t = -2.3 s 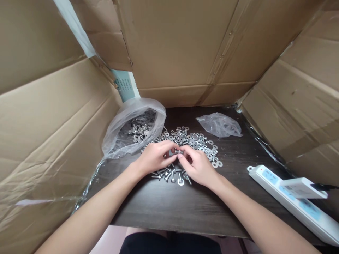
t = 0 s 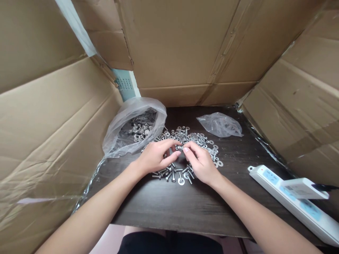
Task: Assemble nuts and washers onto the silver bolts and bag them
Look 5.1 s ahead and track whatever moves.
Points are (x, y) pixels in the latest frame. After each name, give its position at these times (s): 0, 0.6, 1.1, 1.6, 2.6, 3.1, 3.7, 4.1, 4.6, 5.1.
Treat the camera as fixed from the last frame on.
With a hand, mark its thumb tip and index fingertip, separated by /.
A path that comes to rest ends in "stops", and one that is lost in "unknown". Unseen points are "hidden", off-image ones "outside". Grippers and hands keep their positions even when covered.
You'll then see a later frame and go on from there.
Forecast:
left hand: (178, 154)/(180, 147) (176, 155)/(177, 153) (177, 155)/(177, 153) (180, 156)/(180, 151) (179, 155)/(176, 153) (178, 155)/(181, 151) (179, 156)/(178, 153) stops
right hand: (185, 148)/(184, 156) (182, 153)/(182, 156) (183, 151)/(183, 159) (182, 152)/(182, 159) (182, 153)/(181, 157) (183, 152)/(182, 158) (182, 153)/(179, 155) (182, 152)/(180, 156) (181, 153)/(178, 154) (182, 152)/(184, 161)

